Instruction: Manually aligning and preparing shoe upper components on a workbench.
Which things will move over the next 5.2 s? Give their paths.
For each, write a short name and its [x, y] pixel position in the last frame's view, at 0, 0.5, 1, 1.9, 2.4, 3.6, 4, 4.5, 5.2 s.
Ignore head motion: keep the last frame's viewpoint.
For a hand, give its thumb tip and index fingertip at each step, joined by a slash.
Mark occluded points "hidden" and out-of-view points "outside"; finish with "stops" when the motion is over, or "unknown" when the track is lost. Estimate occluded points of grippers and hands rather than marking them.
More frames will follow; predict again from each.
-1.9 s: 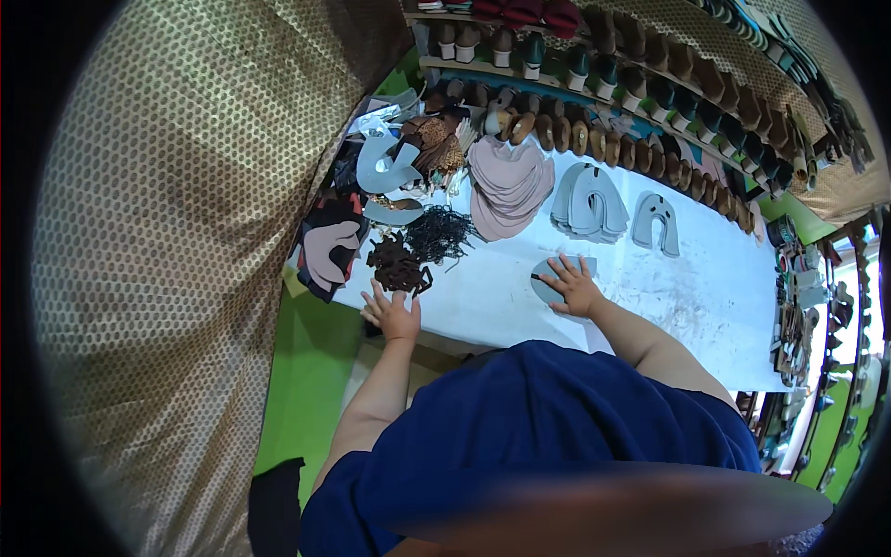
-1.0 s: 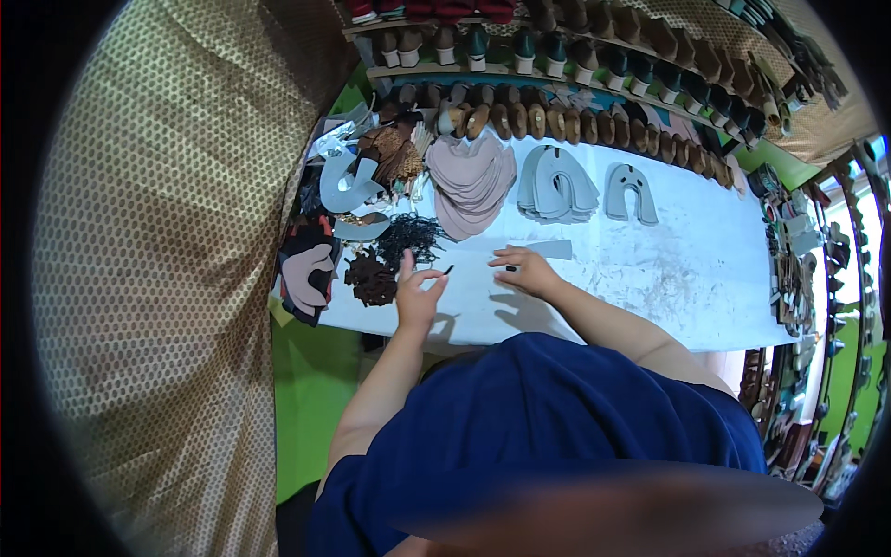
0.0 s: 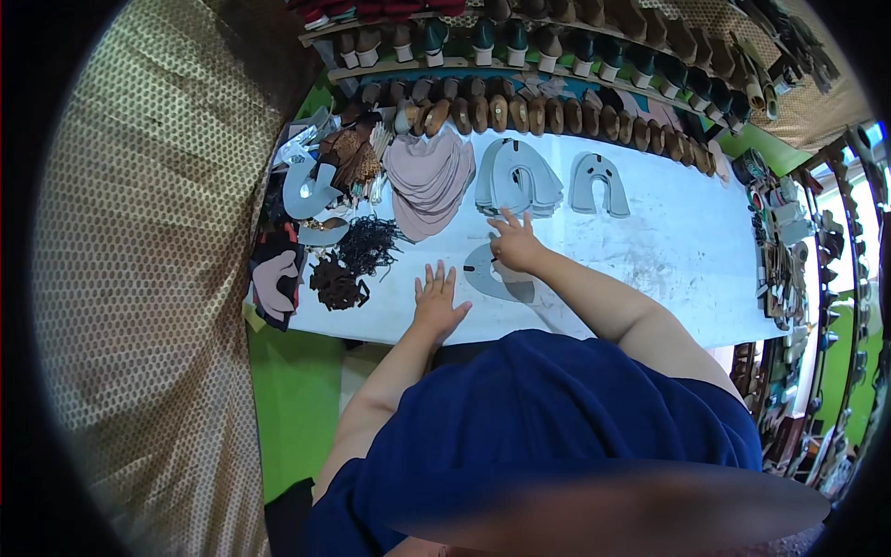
gray U-shaped shoe upper: [486, 273] [486, 273] [486, 273] [482, 260] [493, 257] [502, 246] stops
left hand: [468, 303]/[453, 268] [466, 304]/[454, 271] [467, 304]/[455, 271] [473, 287]/[465, 274] [482, 271]/[479, 273] [484, 269]/[481, 266] [481, 268]/[480, 270] [477, 271]/[477, 272] [472, 271]/[468, 268]
right hand: [500, 259]/[498, 256] [489, 252]/[477, 232] [486, 251]/[478, 236] [501, 280]/[488, 261] [498, 283]/[486, 264] [505, 273]/[497, 259] [505, 273]/[497, 260] [502, 272]/[498, 260] [511, 255]/[504, 234]

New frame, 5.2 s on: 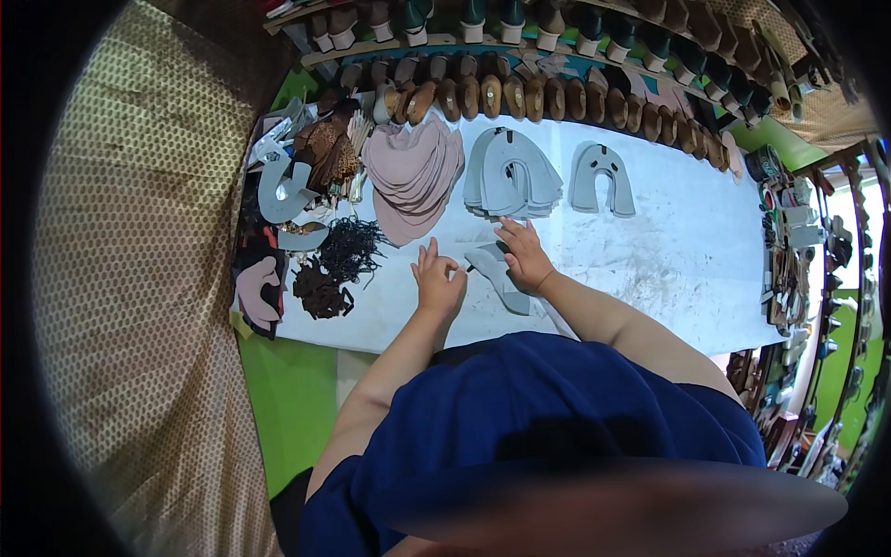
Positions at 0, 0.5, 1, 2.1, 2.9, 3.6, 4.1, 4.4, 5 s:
gray U-shaped shoe upper: [491, 272] [488, 277] [475, 283] stops
small dark brown strip: hidden hidden hidden hidden [463, 264] [481, 281] stops
left hand: [462, 273]/[458, 269] [478, 288]/[475, 256] [460, 298]/[447, 261] [362, 336]/[312, 306] [360, 338]/[311, 306] [353, 335]/[303, 306] [342, 322]/[299, 306] [355, 300]/[321, 272] [454, 296]/[451, 268]
right hand: [503, 258]/[496, 235] [498, 265]/[495, 244] [496, 264]/[496, 240] [367, 311]/[362, 305] [465, 273]/[467, 270] [484, 286]/[487, 286] [483, 284]/[487, 283] [483, 282]/[488, 278] [485, 310]/[481, 287]

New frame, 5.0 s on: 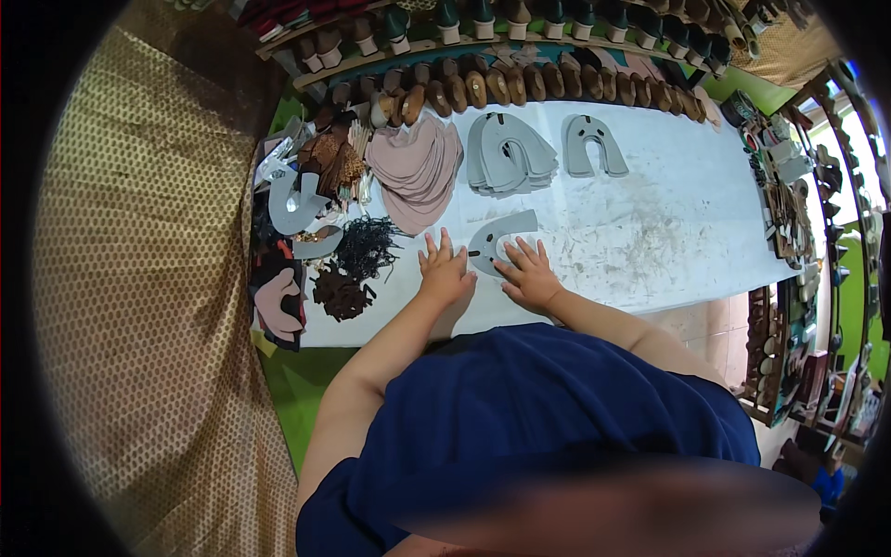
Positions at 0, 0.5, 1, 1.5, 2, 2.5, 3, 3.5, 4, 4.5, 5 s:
left hand: [472, 278]/[466, 252] [486, 266]/[476, 264] [492, 268]/[490, 262] [484, 264]/[484, 259] [485, 261]/[482, 260] [489, 266]/[488, 262] [488, 264]/[488, 264] [480, 261]/[481, 259] [475, 252]/[474, 252] [493, 285]/[492, 247] [372, 318]/[321, 312]
right hand: [505, 286]/[497, 264] [502, 286]/[496, 263] [503, 287]/[499, 264] [507, 284]/[500, 267] [512, 278]/[506, 264] [512, 281]/[507, 274] [509, 284]/[510, 278] [511, 280]/[505, 267] [511, 279]/[504, 262] [509, 280]/[507, 252] [500, 280]/[494, 243]

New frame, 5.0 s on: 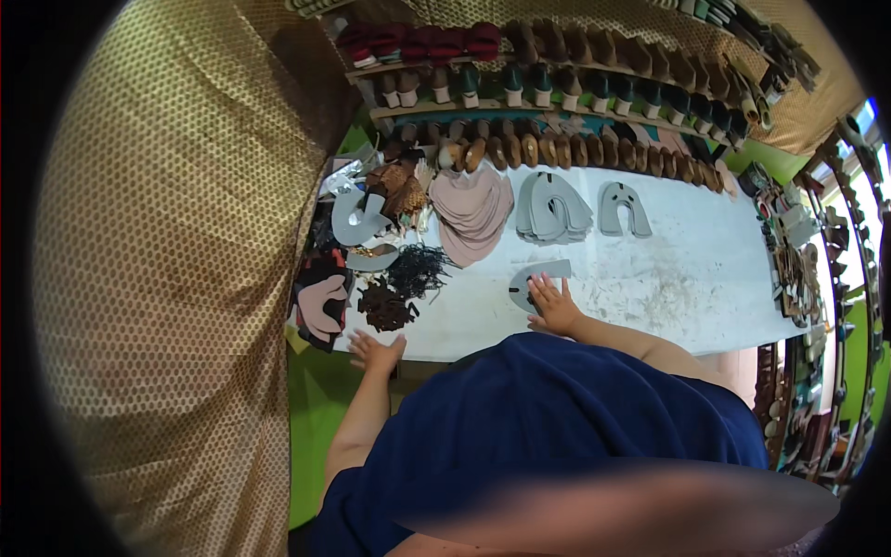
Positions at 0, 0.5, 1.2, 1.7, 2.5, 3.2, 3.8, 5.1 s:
left hand: [406, 338]/[358, 323] [415, 340]/[371, 328] [415, 339]/[370, 327] [431, 335]/[381, 332] [437, 348]/[382, 331] [429, 340]/[377, 324] unknown
right hand: [530, 320]/[529, 287] [542, 310]/[533, 290] [541, 294]/[530, 279] [545, 309]/[523, 294] [529, 291]/[525, 283] [535, 309]/[520, 297] [538, 316]/[519, 292] [528, 303]/[528, 300]

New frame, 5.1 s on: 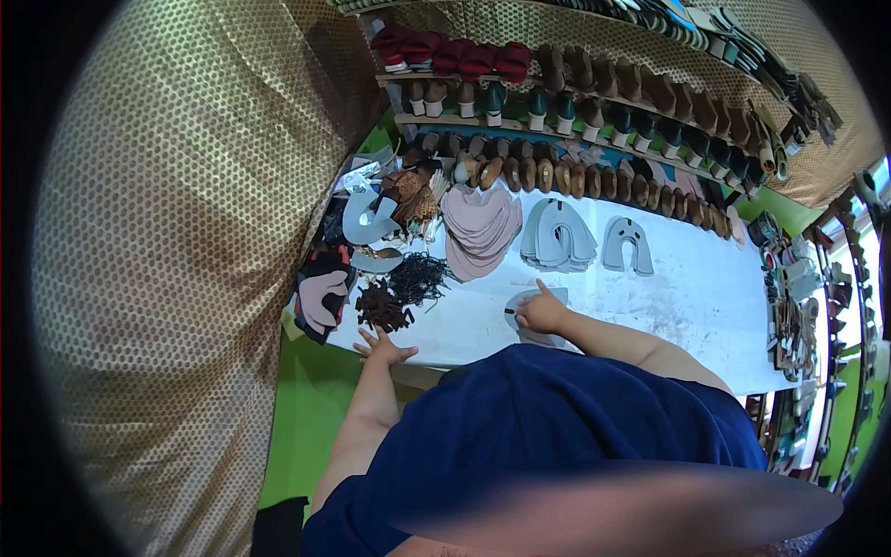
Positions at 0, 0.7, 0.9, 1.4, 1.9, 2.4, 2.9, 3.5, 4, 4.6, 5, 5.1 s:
gray U-shaped shoe upper: [525, 315] [524, 313] [526, 312] [526, 313] [532, 310] [550, 322] [580, 325] [636, 278] [624, 245] [627, 238] stops
small dark brown strip: [527, 301] [527, 301] [527, 301] [527, 301] hidden hidden hidden hidden [629, 232] [633, 234] stops
small dark brown strip: hidden hidden hidden hidden hidden hidden hidden [626, 271] [619, 238] stops
right hand: [524, 324]/[524, 321] [530, 327]/[520, 309] [528, 330]/[519, 315] [530, 335]/[524, 323] [523, 312]/[514, 308] [548, 308]/[547, 302] [593, 304]/[593, 299] [639, 269]/[638, 264] [628, 231]/[626, 229] [614, 249]/[612, 239] [603, 281]/[604, 269] [602, 279]/[602, 260]

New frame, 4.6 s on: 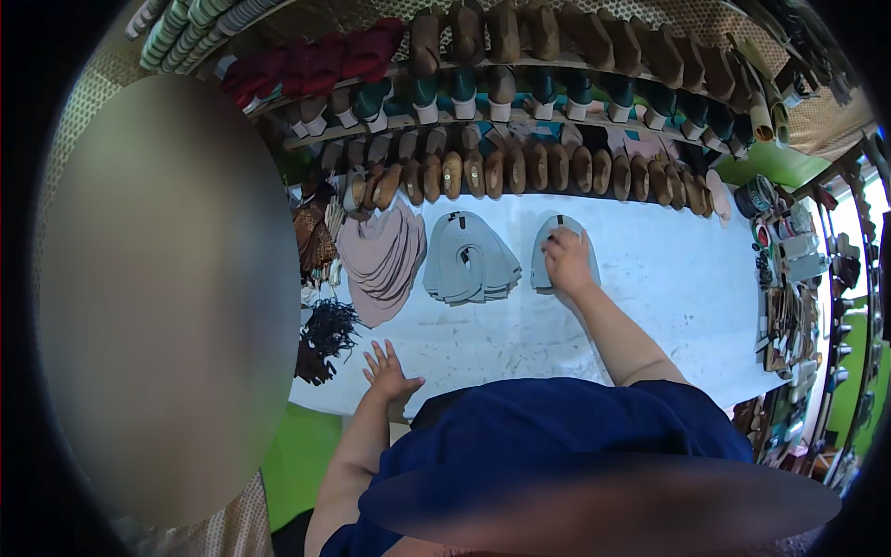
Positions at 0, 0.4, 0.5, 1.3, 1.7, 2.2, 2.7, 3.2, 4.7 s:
gray U-shaped shoe upper: [468, 245] [468, 245] [468, 245] [468, 245] [464, 244] [446, 267] [417, 348] [424, 344] [411, 351]
right hand: [549, 255]/[547, 242] [536, 298]/[538, 282] [536, 295]/[535, 270] [489, 230]/[495, 200] [477, 234]/[474, 228] [475, 297]/[469, 295] [416, 337]/[403, 323] [450, 372]/[447, 349] [415, 374]/[418, 368]

